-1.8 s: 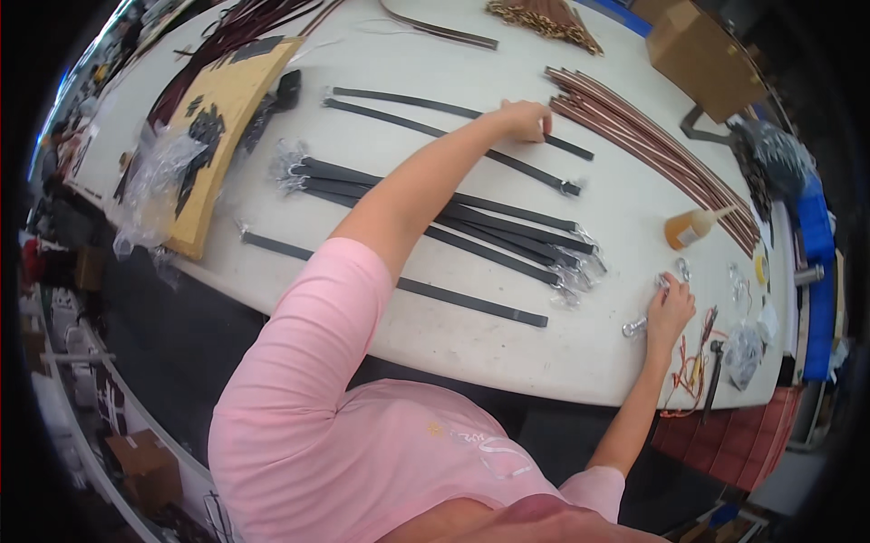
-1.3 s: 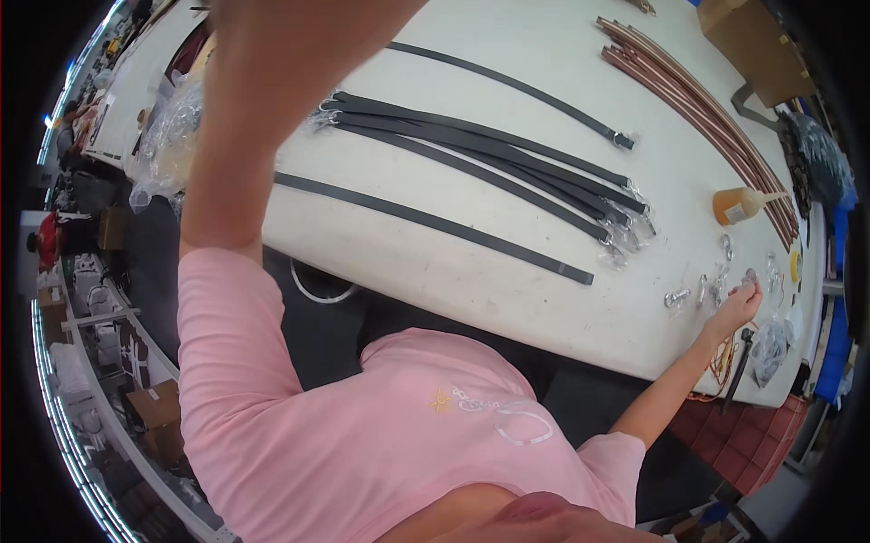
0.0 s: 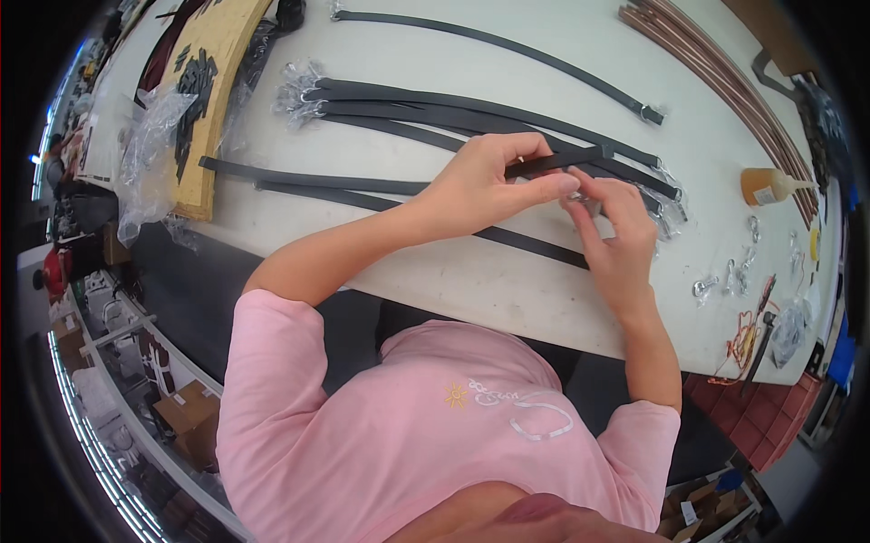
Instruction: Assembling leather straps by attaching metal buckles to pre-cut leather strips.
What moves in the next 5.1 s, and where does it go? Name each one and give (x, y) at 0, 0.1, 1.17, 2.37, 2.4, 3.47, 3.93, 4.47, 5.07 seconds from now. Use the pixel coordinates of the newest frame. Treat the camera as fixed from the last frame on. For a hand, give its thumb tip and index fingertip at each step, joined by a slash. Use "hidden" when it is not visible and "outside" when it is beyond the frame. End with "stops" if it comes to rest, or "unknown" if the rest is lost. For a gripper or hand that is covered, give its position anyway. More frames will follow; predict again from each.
black leather strap: (405, 187) (396, 161) (415, 160) (402, 176) (399, 175) (371, 165) (415, 169) (426, 174) (431, 178)
silver metal snap hook: (578, 194) (593, 181) (559, 218) hidden hidden (584, 248) (567, 218) (576, 212) hidden
left hand: (563, 184)/(553, 177) (548, 173)/(556, 152) (550, 236)/(565, 202) (552, 246)/(582, 222) (551, 245)/(580, 221) (543, 233)/(558, 203) (536, 221)/(556, 199) (539, 215)/(553, 196) (542, 213)/(557, 194)
right hand: (571, 202)/(579, 171) (585, 199)/(592, 171) (560, 230)/(564, 204) (559, 237)/(558, 237) (558, 236)/(557, 236) (569, 220)/(564, 220) (568, 214)/(562, 219) (563, 212)/(555, 212) (566, 207)/(558, 214)

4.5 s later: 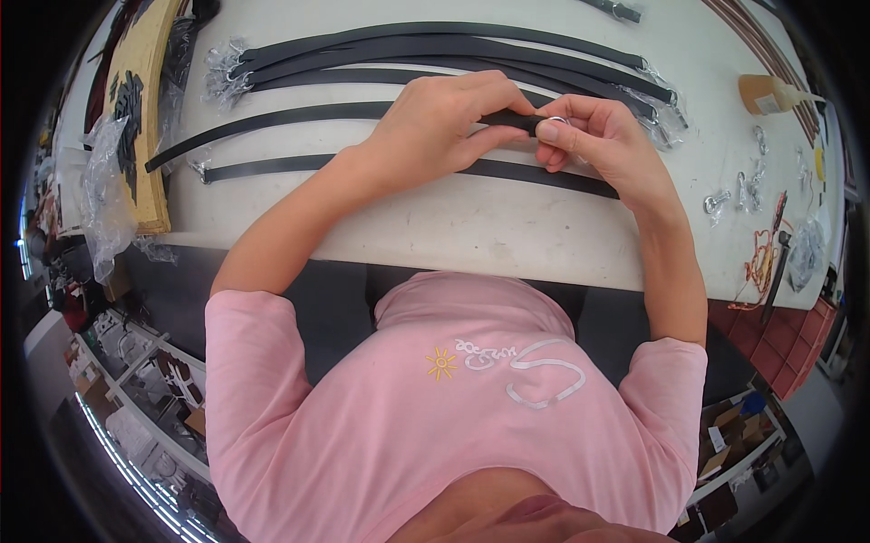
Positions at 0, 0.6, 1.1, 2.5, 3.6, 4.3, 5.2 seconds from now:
right hand: (540, 127)/(532, 129) (543, 120)/(536, 131) (547, 121)/(536, 132) (544, 124)/(536, 133) (544, 133)/(554, 143) (549, 138)/(542, 137) (539, 139)/(540, 140)

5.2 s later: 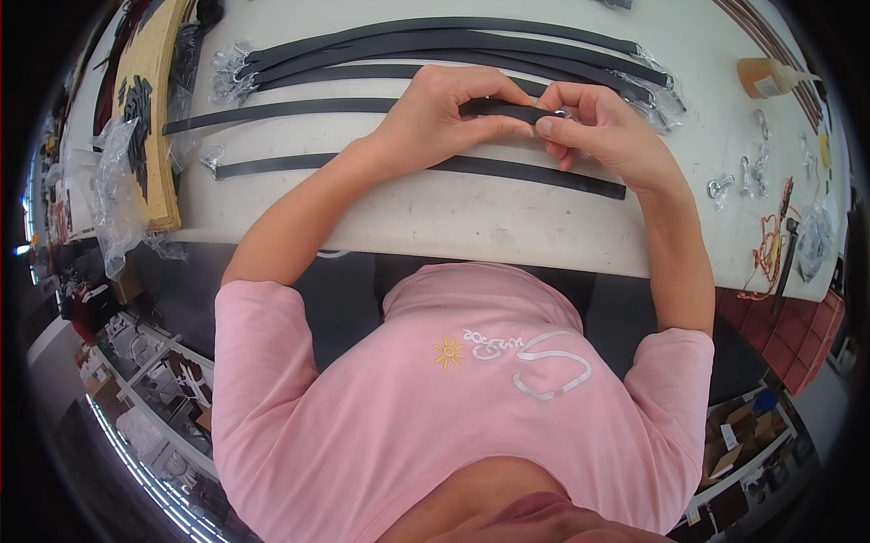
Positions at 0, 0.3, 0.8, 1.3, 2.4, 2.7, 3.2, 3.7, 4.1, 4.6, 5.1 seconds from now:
black leather strap: (360, 105) (363, 107) (358, 110) (362, 106) (362, 118) (368, 109) (372, 110) (369, 112) (371, 114) (358, 112) (351, 121)
silver metal snap hook: (560, 118) (564, 110) (565, 115) (565, 120) (546, 107) (546, 109) (547, 111) (548, 113) (567, 120) (569, 130) (547, 132)
left hand: (520, 131)/(522, 108) (520, 128)/(522, 101) (523, 130)/(520, 105) (515, 131)/(514, 108) (527, 132)/(520, 112) (525, 128)/(518, 104) (511, 139)/(509, 118) (501, 130)/(501, 113) (519, 134)/(513, 113) (514, 122)/(509, 109) (520, 117)/(495, 131)
right hand: (536, 126)/(538, 128) (537, 117)/(536, 121) (532, 97)/(538, 124) (531, 126)/(537, 125) (542, 83)/(541, 120) (554, 94)/(539, 121) (523, 113)/(532, 134) (521, 113)/(528, 131) (527, 122)/(544, 134) (545, 107)/(536, 110) (527, 126)/(530, 127)

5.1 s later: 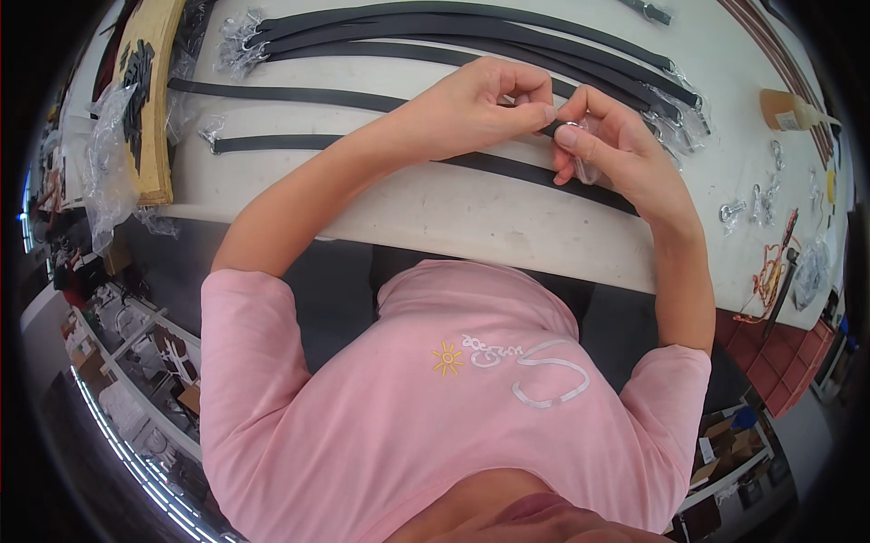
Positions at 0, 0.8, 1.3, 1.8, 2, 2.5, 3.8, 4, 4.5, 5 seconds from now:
black leather strap: (370, 102) (352, 98) (366, 99) (348, 98) (357, 100) (345, 107) (347, 104) (425, 58) (407, 9) (382, 122)
left hand: (553, 119)/(524, 130) (539, 111)/(535, 127) (544, 117)/(536, 130) (541, 117)/(529, 132) (543, 123)/(530, 135) (535, 123)/(524, 138) (548, 133)/(537, 142) (513, 48)/(499, 85) outside (298, 86)/(293, 68)
right hand: (559, 130)/(559, 131) (569, 122)/(558, 118) (563, 125)/(556, 117) (559, 131)/(558, 122) (556, 132)/(555, 123) (554, 130)/(555, 124) (581, 124)/(585, 144) (673, 88)/(659, 99) (610, 222)/(558, 101) (528, 226)/(509, 158)

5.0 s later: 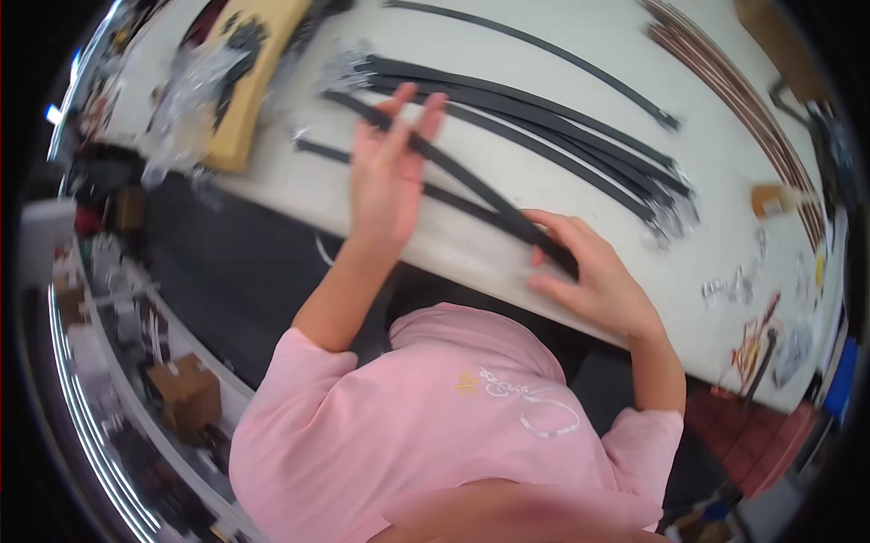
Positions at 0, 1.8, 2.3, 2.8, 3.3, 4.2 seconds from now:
black leather strap: (455, 170) (446, 161) (458, 142) stops
silver metal snap hook: (715, 288) (584, 170) (628, 178) (635, 175) (595, 192) hidden
left hand: (398, 121)/(396, 106) (581, 160)/(574, 166) (570, 163)/(591, 143) (564, 166)/(591, 147) (584, 201)/(608, 170) (555, 208)/(572, 188)
right hand: (544, 271)/(538, 218) (590, 182)/(596, 156) (627, 181)/(629, 157) (630, 185)/(629, 157) (611, 207)/(597, 180) (582, 203)/(575, 206)

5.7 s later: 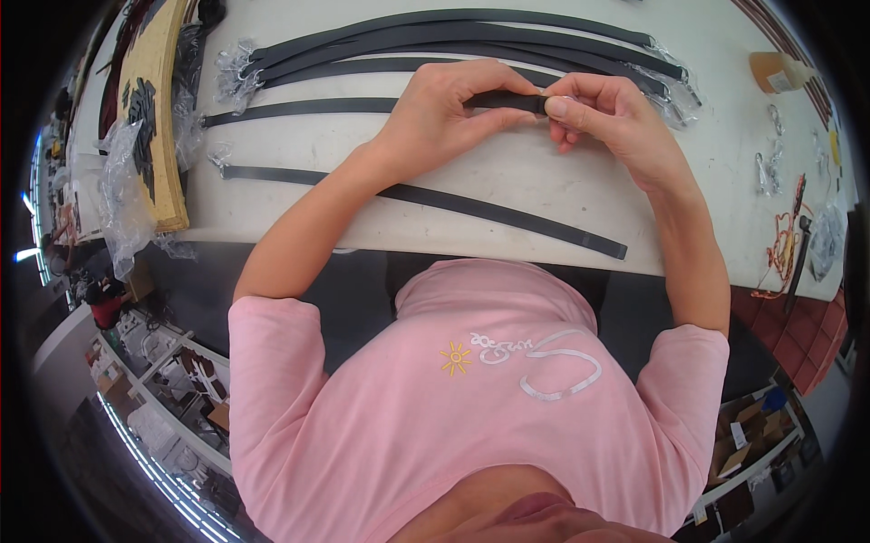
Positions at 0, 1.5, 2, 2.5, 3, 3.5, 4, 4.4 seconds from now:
silver metal snap hook: hidden hidden (579, 149) (575, 122) (573, 116) (574, 114) (571, 114) hidden
right hand: (550, 104)/(539, 114) (546, 110)/(541, 121) (543, 117)/(557, 131) (555, 127)/(550, 125) (551, 124)/(548, 125) (551, 125)/(547, 122) (548, 124)/(543, 125) (548, 101)/(549, 122)

